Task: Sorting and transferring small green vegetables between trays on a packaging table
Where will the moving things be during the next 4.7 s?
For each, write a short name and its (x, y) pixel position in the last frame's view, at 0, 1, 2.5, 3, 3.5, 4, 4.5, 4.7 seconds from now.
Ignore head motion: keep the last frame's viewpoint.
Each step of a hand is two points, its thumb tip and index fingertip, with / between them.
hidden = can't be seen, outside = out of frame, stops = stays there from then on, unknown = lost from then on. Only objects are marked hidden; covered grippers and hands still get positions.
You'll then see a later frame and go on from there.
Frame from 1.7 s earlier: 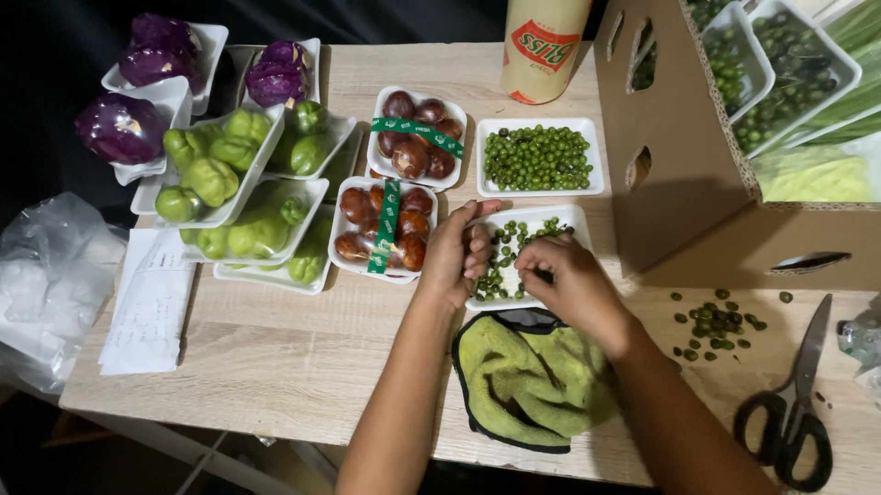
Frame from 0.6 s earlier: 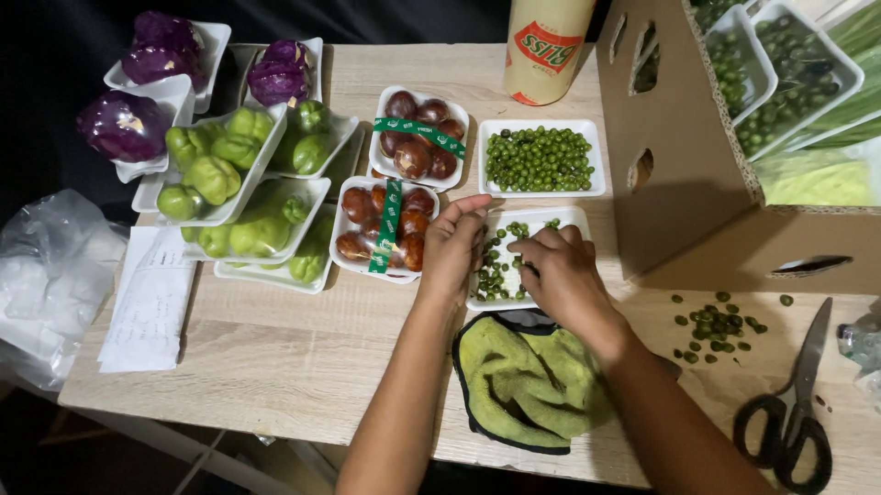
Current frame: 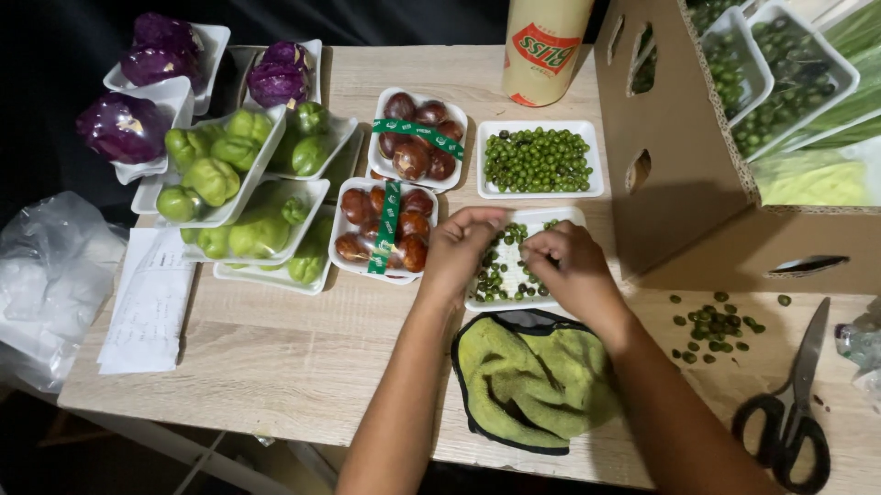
handful of small green berries: hidden (488, 246) (471, 234) (480, 238) (473, 234) (468, 239) stops
left hand: (502, 225)/(508, 210) (535, 257)/(535, 232) (472, 213)/(484, 215) (469, 210)/(488, 209) (471, 214)/(488, 204) (469, 210)/(485, 197) (444, 202)/(481, 198) (442, 202)/(481, 199)
right hand: (527, 259)/(526, 253) (539, 245)/(533, 237) (524, 264)/(516, 253) (527, 258)/(526, 249) (529, 261)/(524, 250) (522, 280)/(501, 283) (534, 266)/(523, 255) (523, 279)/(516, 273)

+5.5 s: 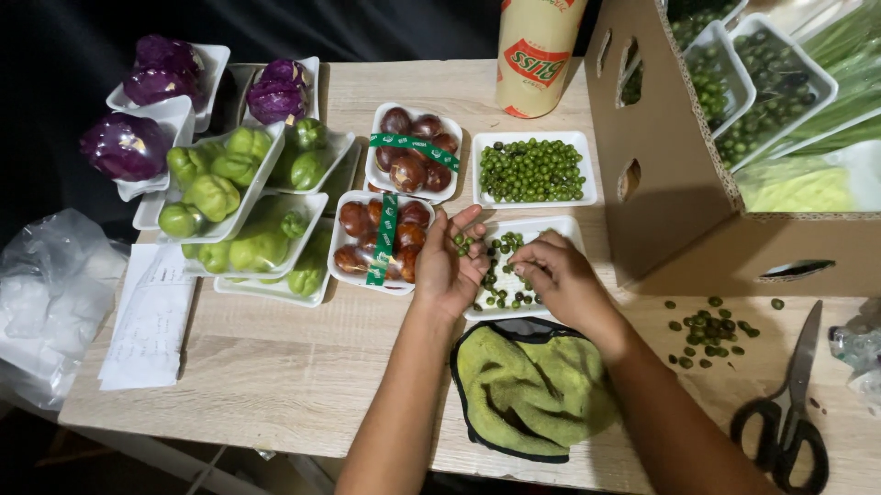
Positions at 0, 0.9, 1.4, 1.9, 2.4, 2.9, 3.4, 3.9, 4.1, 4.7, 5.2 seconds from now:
right hand: (517, 269)/(514, 263) (541, 261)/(538, 257) (544, 273)/(521, 263) (552, 270)/(536, 269) (555, 268)/(538, 262) (571, 265)/(564, 254) (569, 265)/(582, 262) (556, 271)/(543, 264) (556, 277)/(531, 256) (545, 259)/(541, 255) (558, 297)/(553, 297)

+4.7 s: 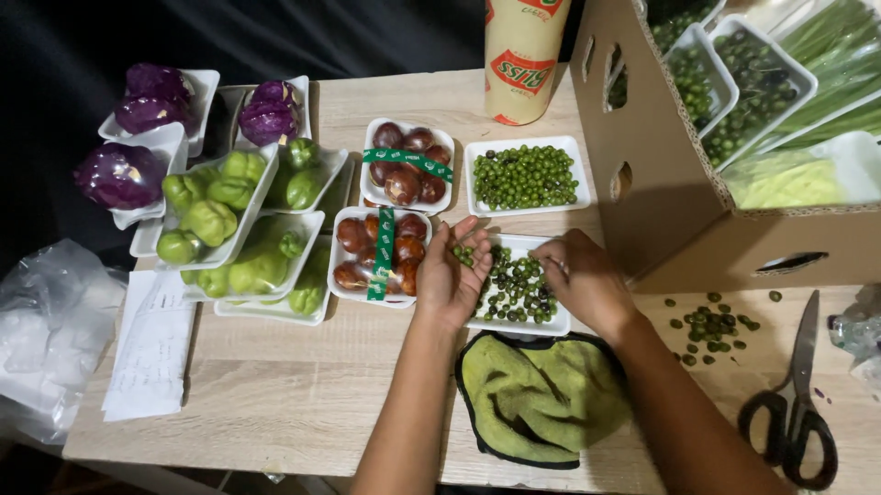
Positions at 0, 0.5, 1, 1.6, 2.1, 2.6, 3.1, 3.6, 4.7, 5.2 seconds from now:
handful of small green berries: (464, 256) (464, 257) (467, 257) hidden hidden (502, 282) (495, 283) (487, 262) hidden (477, 260)
left hand: (444, 227)/(474, 222) (445, 227)/(475, 222) (450, 228)/(479, 223) (529, 270)/(529, 265) (524, 268)/(531, 260) (517, 260)/(527, 255) (515, 257)/(519, 250) (493, 247)/(505, 240) (488, 246)/(498, 232) (476, 241)/(488, 222)
right hand: (543, 265)/(538, 261) (558, 302)/(553, 302) (544, 281)/(538, 278) (530, 277)/(527, 256) (541, 275)/(548, 258) (542, 268)/(544, 260) (548, 264)/(547, 255) (538, 266)/(539, 262) (550, 284)/(543, 280) (555, 303)/(550, 303)

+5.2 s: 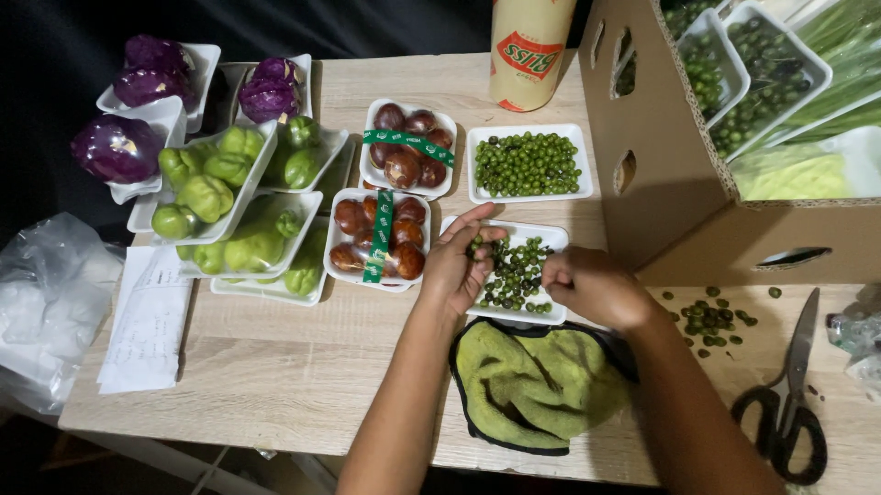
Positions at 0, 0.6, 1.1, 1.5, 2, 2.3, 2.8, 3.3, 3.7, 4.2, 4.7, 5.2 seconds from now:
left hand: (476, 227)/(489, 208) (472, 222)/(486, 208) (466, 219)/(478, 205) (470, 220)/(482, 206) (469, 219)/(480, 206) (469, 219)/(481, 206) (458, 215)/(480, 209) (444, 211)/(483, 207) (447, 212)/(483, 208) (450, 211)/(483, 207) (500, 231)/(513, 231) (500, 232)/(512, 230)
right hand: (553, 292)/(548, 292) (554, 276)/(542, 271) (562, 255)/(543, 244) (528, 257)/(514, 249) (531, 252)/(515, 246) (532, 254)/(527, 246) (530, 256)/(522, 246) (534, 254)/(528, 247) (547, 282)/(545, 284) (541, 298)/(542, 294) (545, 253)/(538, 255) (549, 301)/(546, 295)

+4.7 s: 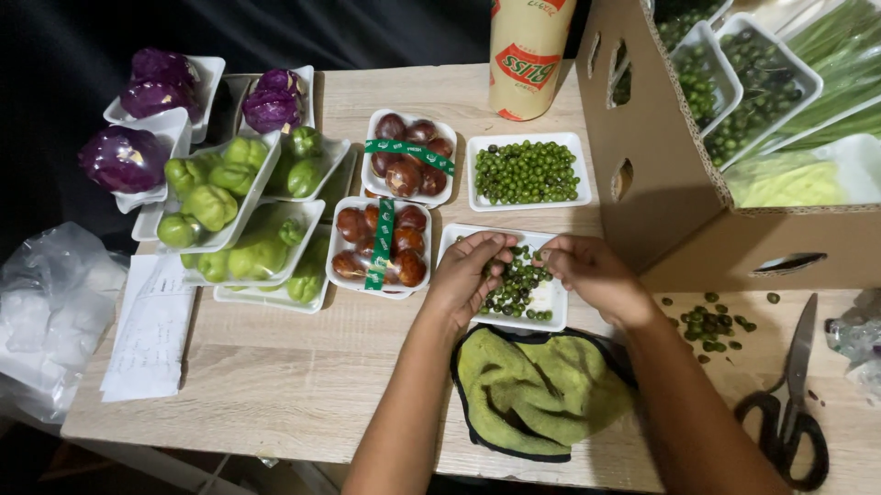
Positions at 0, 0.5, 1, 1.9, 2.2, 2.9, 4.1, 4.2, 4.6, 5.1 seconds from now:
left hand: (500, 238)/(513, 238) (500, 239)/(512, 237) (498, 238)/(511, 236) (494, 234)/(508, 234) (494, 234)/(507, 234) (495, 235)/(508, 234) (522, 256)/(523, 244) (526, 258)/(525, 244) (532, 259)/(528, 243) (482, 237)/(489, 228)
right hand: (545, 259)/(538, 262) (550, 307)/(547, 301) (548, 284)/(544, 285) (547, 283)/(536, 291) (526, 297)/(518, 301) (520, 306)/(515, 302) (536, 253)/(533, 254) (537, 254)/(534, 254) (535, 253)/(531, 257) (513, 310)/(506, 301)

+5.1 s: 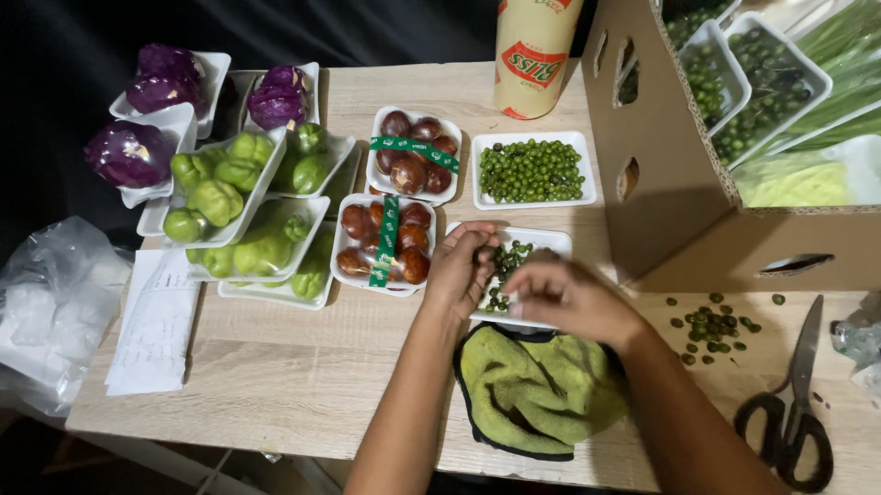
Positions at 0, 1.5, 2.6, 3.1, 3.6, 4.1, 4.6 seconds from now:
green cloth with black trim: (537, 389) (514, 327) (547, 305) (512, 327) (504, 350) (514, 355) (511, 419)
left hand: (485, 235)/(493, 227) (489, 237)/(526, 235) (490, 253)/(525, 254) (467, 250)/(497, 246) (446, 229)/(474, 228) (462, 250)/(470, 268) (380, 170)/(390, 196)
right hand: (516, 309)/(509, 299) (494, 290)/(497, 275) (546, 257)/(538, 237) (511, 276)/(512, 255) (491, 297)/(486, 287) (508, 293)/(511, 293) (478, 372)/(460, 369)

